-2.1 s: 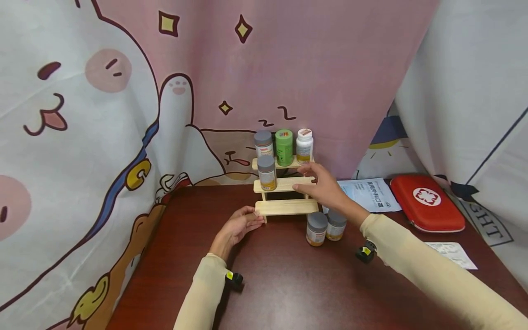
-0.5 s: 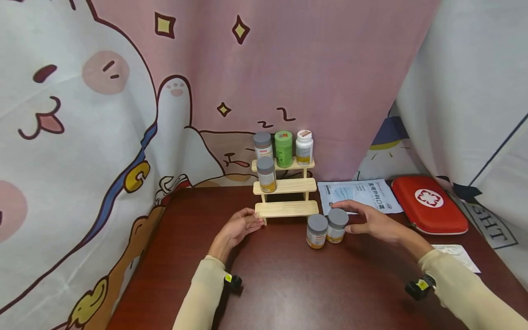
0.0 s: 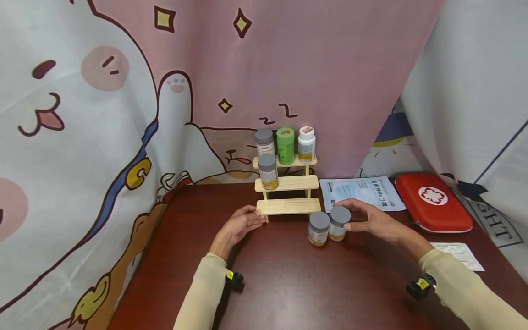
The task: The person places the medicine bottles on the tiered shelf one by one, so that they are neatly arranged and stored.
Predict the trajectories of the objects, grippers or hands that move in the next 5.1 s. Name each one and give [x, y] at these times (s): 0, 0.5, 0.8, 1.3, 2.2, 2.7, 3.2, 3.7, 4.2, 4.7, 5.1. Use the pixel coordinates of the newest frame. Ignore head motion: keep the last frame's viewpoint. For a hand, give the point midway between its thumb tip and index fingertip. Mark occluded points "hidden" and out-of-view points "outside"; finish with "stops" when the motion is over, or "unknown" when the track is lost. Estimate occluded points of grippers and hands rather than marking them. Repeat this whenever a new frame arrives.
gray-capped medicine bottle with orange label: [338, 224] [338, 224] [339, 221] [337, 210] [320, 179] [304, 171] [293, 171] [290, 172] stops
right hand: [345, 217] [345, 216] [346, 213] [343, 199] [327, 168] [312, 160] [301, 161] [297, 160] [296, 161] [304, 174] [314, 194]

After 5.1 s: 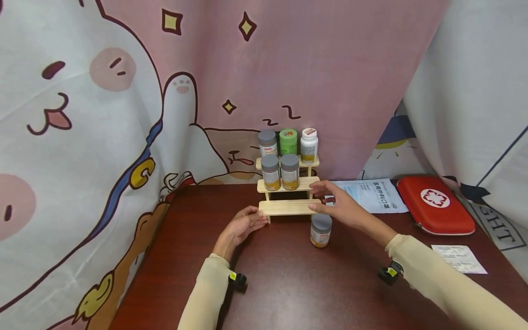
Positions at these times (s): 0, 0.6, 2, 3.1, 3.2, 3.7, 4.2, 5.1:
gray-capped medicine bottle with orange label: [320, 230] [320, 230] [317, 232] [316, 192] [314, 188] [314, 174] stops
right hand: [317, 195] [322, 220] [323, 224] [322, 181] [321, 177] [319, 165] [319, 161] [321, 160]

